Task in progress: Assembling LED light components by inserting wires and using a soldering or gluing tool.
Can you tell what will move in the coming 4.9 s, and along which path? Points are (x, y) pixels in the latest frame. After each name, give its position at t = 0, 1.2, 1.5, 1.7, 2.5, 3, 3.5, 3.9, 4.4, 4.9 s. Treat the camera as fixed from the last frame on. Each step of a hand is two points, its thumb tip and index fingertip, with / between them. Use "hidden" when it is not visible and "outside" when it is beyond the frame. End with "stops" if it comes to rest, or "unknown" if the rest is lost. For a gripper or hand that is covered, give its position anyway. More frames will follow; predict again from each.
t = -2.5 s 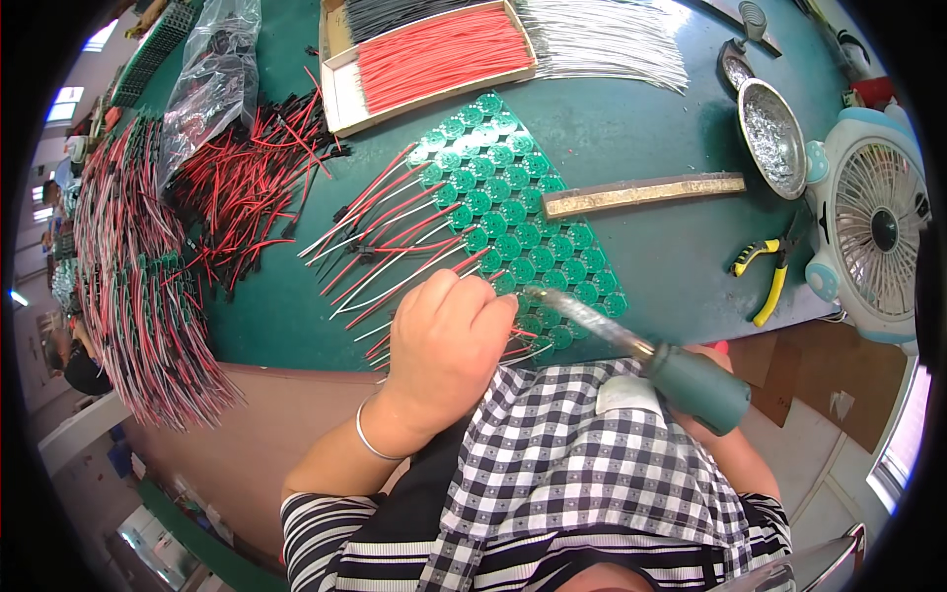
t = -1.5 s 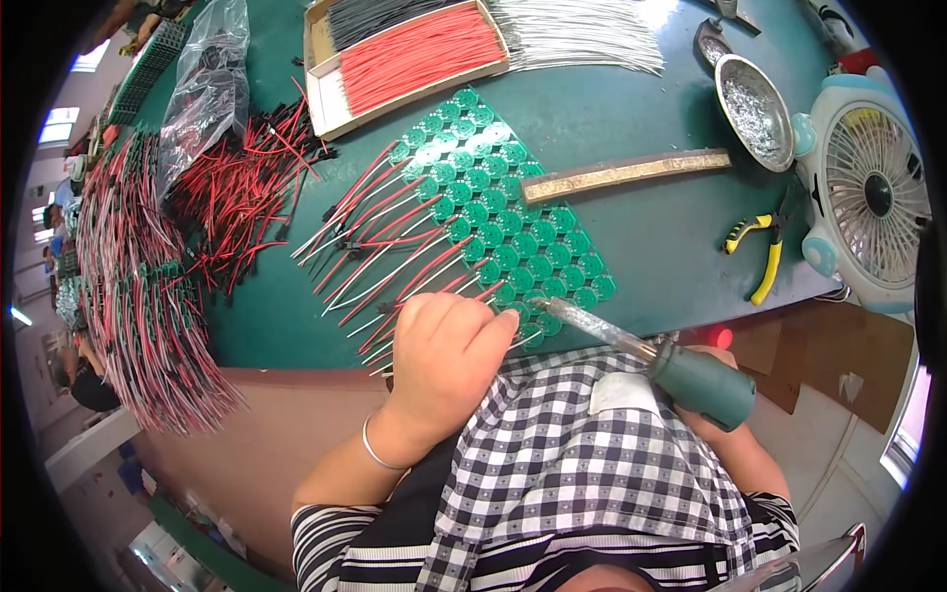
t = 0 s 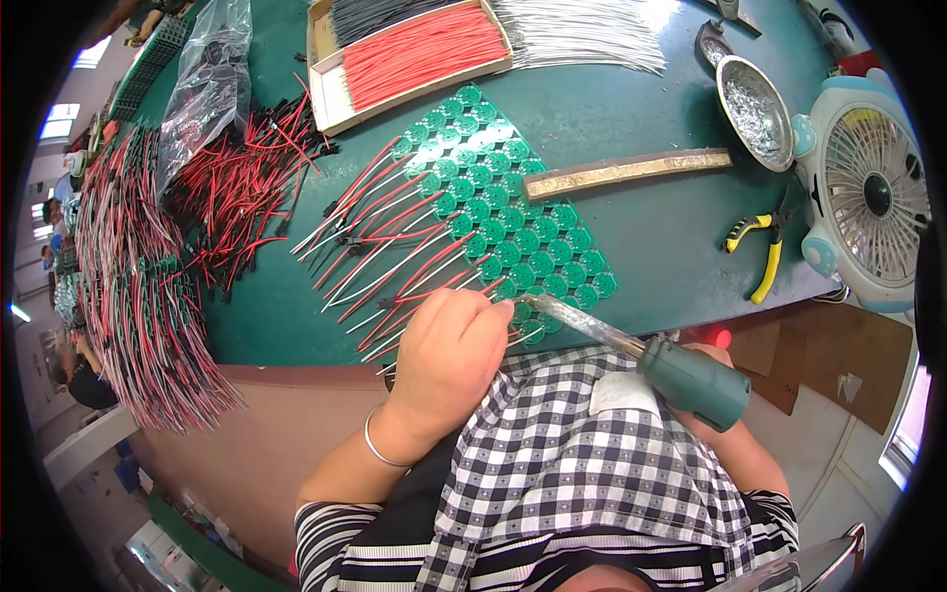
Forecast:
green soldering gun: (672, 370) (672, 370) (669, 369) (680, 360) (825, 243) (809, 271) (704, 380) (689, 384) (685, 386) (696, 377)
red and black connector wire: (515, 300) (518, 301) (520, 301) (516, 300) (482, 334) (482, 334) hidden hidden hidden hidden
red and black connector wire: hidden hidden hidden hidden (316, 160) (295, 107) (532, 315) (539, 322) stops
left hand: (498, 318)/(504, 313) (489, 327)/(508, 312) (493, 327)/(512, 312) (491, 328)/(510, 310) (308, 177)/(311, 165) (322, 98)/(324, 94) (508, 334)/(520, 320) (507, 336)/(525, 325) (508, 334)/(526, 325) (511, 327)/(519, 326)
right hand: (656, 400)/(654, 370) (659, 395)/(652, 372) (657, 398)/(653, 372) (660, 388)/(660, 364) (803, 275)/(794, 241) (785, 312)/(774, 268) (687, 407)/(685, 385) (672, 405)/(667, 388) (675, 410)/(665, 393) (682, 401)/(676, 378)

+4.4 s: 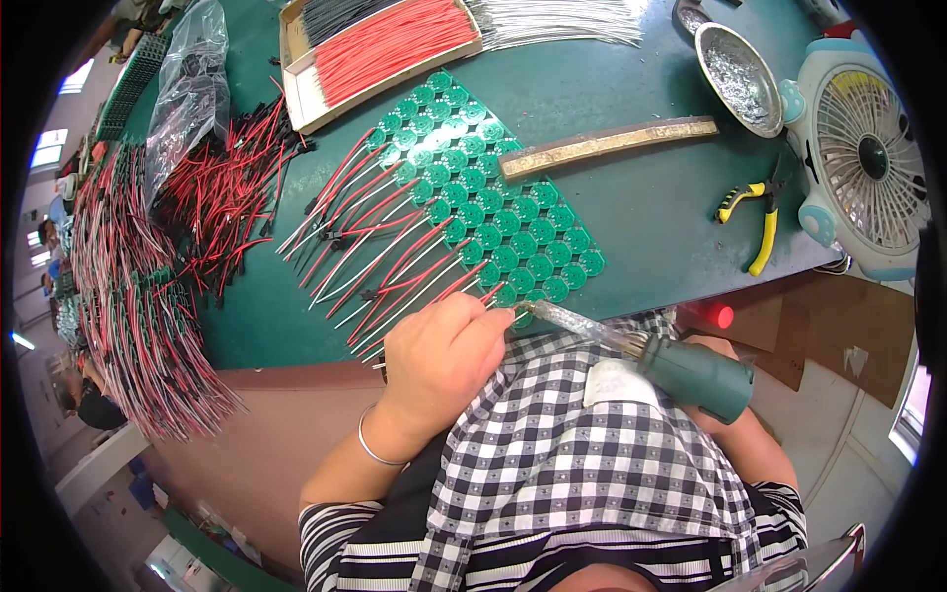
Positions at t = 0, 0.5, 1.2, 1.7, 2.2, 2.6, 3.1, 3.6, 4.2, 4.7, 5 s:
green soldering gun: (673, 366) (684, 357) (671, 359) (729, 316) (828, 217) (848, 248) (838, 218) (830, 221) (823, 213) (815, 210) (812, 208)
red and black connector wire: (518, 311) (515, 313) (517, 309) (490, 321) (457, 336) hidden hidden hidden hidden hidden hidden
left hand: (484, 324)/(501, 316) (487, 318)/(494, 318) (492, 313)/(493, 315) (494, 311)/(496, 315) (479, 80)/(481, 59) outside outside (396, 12)/(402, 9) (428, 54)/(422, 48) (427, 49)/(418, 46) (423, 41)/(421, 38)
right hand: (664, 391)/(653, 374) (671, 382)/(663, 359) (663, 387)/(653, 366) (713, 365)/(691, 309) (814, 257)/(796, 202) (831, 281)/(816, 222) (823, 260)/(806, 209) (812, 264)/(797, 213) (808, 261)/(786, 205) (800, 256)/(781, 205) (800, 251)/(780, 203)

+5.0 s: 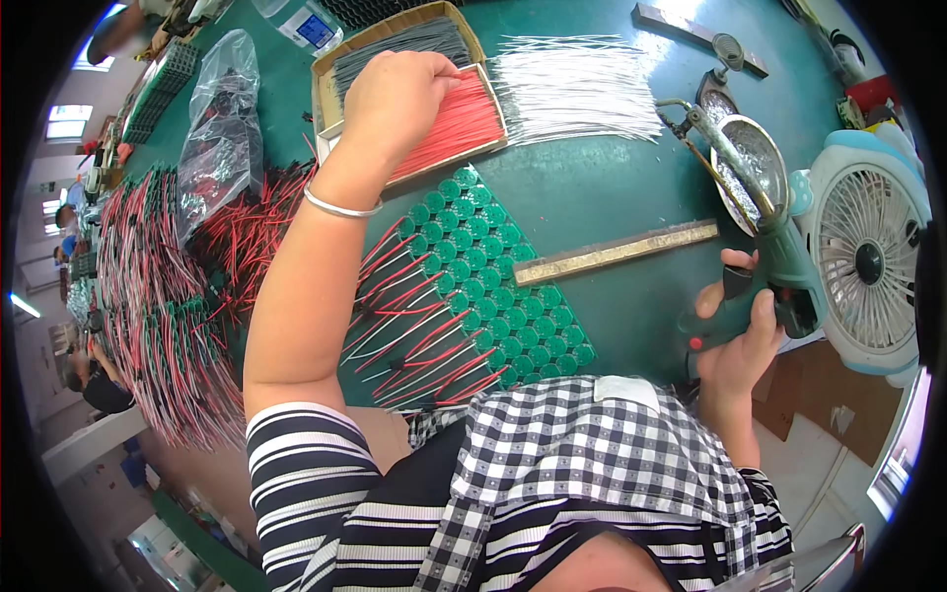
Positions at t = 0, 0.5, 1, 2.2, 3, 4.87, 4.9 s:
green soldering gun: (784, 253) (779, 251) (775, 248) (598, 117) (590, 23) (676, 293) (676, 295)
bunch of red wires: (454, 81) (464, 96) (458, 94) (554, 302) (398, 221) (316, 298) (317, 299)
left hand: (454, 83)/(451, 77) (457, 94)/(451, 83) (454, 94)/(447, 84) (560, 313)/(563, 307) (380, 228)/(393, 221) (416, 260)/(425, 250) (416, 260)/(424, 251)
right hand: (769, 290)/(757, 246) (764, 287)/(751, 244) (761, 285)/(748, 245) (574, 218)/(575, 164) (681, 84)/(640, 5) (643, 347)/(628, 321) (646, 345)/(631, 321)

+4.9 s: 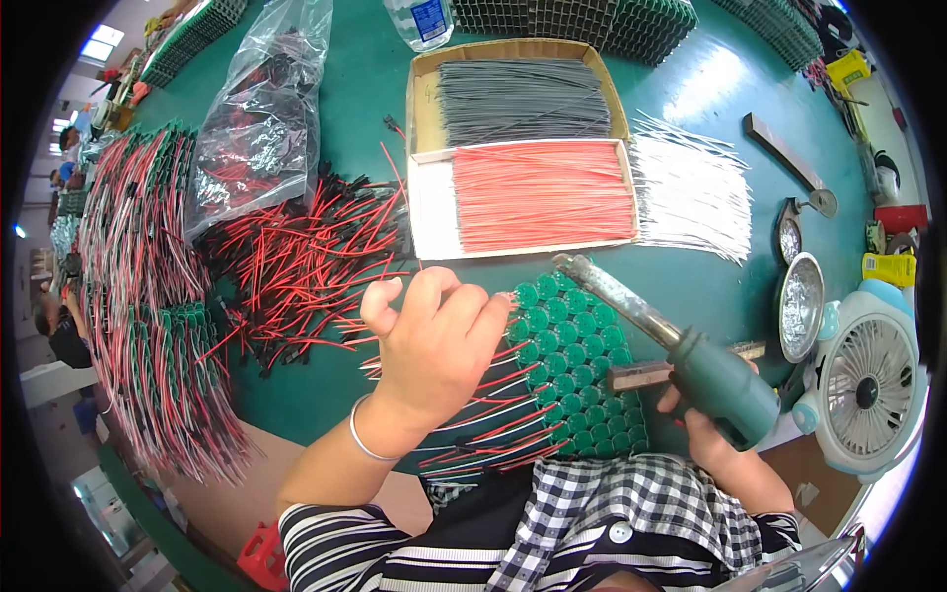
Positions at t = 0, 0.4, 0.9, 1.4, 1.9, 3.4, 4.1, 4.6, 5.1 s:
green soldering gun: (703, 370) (679, 389) (663, 385) (688, 385) (673, 400) (668, 411) (672, 406) (675, 415) (660, 415)
bunch of red wires: (373, 333) (371, 347) (374, 347) (374, 349) (382, 365) (398, 390) (399, 393) (409, 402) (410, 402)
left hand: (488, 310)/(499, 304) (498, 328)/(506, 320) (499, 331)/(511, 319) (496, 328)/(509, 319) (505, 346)/(518, 338) (515, 369)/(527, 355) (514, 359)/(526, 354) (515, 371)/(529, 360) (514, 368)/(530, 362)
right hand: (674, 407)/(665, 387) (665, 416)/(656, 391) (652, 420)/(646, 397) (668, 417)/(661, 398) (667, 419)/(656, 415) (664, 429)/(656, 422) (665, 430)/(656, 413) (668, 435)/(659, 425) (658, 436)/(650, 421)

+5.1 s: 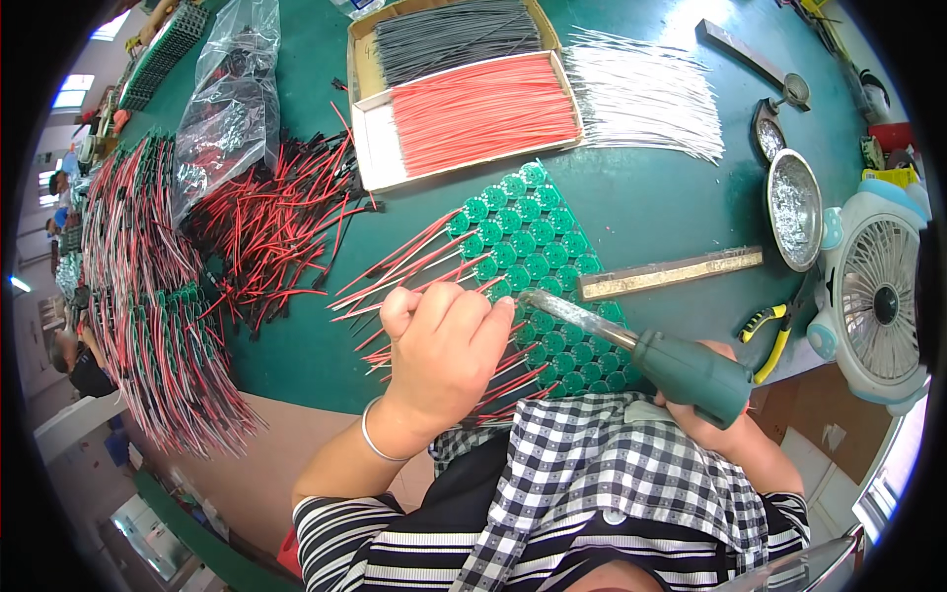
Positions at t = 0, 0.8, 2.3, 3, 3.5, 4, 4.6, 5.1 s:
green soldering gun: (667, 366) (686, 368) (687, 368) (665, 393) (658, 389) (686, 400) (664, 399) (702, 386)
bunch of red wires: (379, 358) (387, 369) (393, 366) (400, 368) (402, 368) (403, 379) (412, 385) (418, 381)
left hand: (491, 318)/(505, 308) (501, 334)/(510, 315) (505, 321)/(513, 315) (515, 341)/(522, 331) (512, 333)/(521, 331) (516, 337)/(524, 332) (517, 349)/(530, 346) (525, 348)/(532, 347)
right hand: (667, 391)/(656, 373) (675, 396)/(665, 376) (670, 399)/(661, 385) (652, 420)/(645, 408) (649, 414)/(651, 393) (660, 418)/(658, 401) (656, 425)/(648, 406) (674, 400)/(667, 388)

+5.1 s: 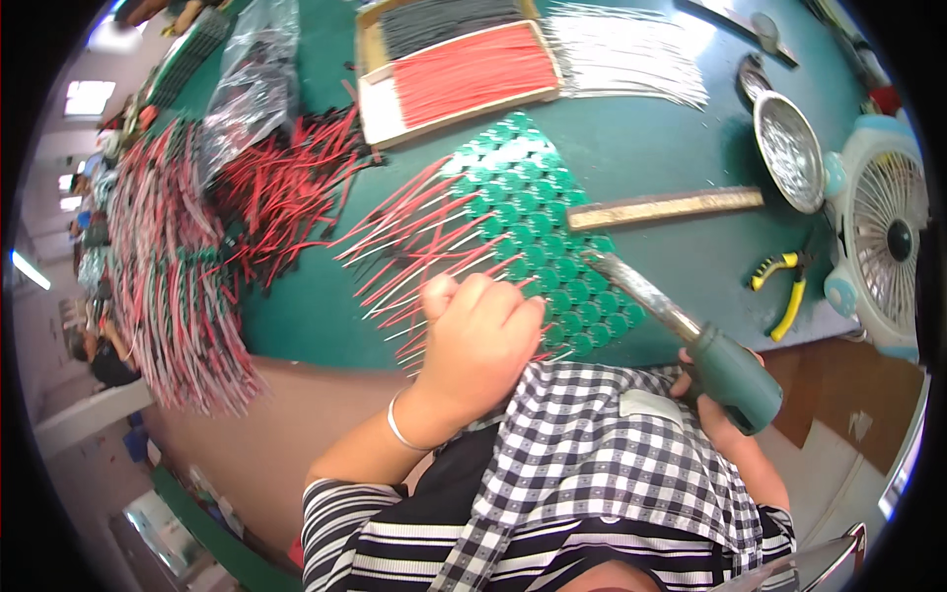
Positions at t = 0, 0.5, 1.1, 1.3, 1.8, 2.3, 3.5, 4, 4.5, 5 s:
green soldering gun: (719, 366) (729, 347) (707, 379) (701, 384) (699, 388) (692, 383) (783, 339) (749, 373) (706, 392) (699, 389)
bunch of red wires: (417, 343) (459, 211) (549, 314) (549, 308) (559, 317) (558, 313) hidden hidden hidden hidden
single red wire: hidden hidden hidden hidden hidden hidden (510, 55) (560, 210) (566, 335) hidden
left hand: (529, 316)/(536, 312) (451, 213)/(433, 212) (529, 320)/(533, 318) (529, 316)/(532, 314) (538, 325)/(539, 326) (539, 322)/(540, 323) (509, 53)/(497, 47) (542, 215)/(546, 207) (545, 339)/(545, 343) unknown
right hand: (689, 380)/(682, 368) (698, 375)/(690, 341) (686, 399)/(680, 390) (685, 403)/(680, 395) (685, 410)/(679, 397) (682, 405)/(670, 388) (768, 376)/(746, 331) (730, 407)/(713, 359) (689, 415)/(690, 391) (686, 412)/(685, 391)

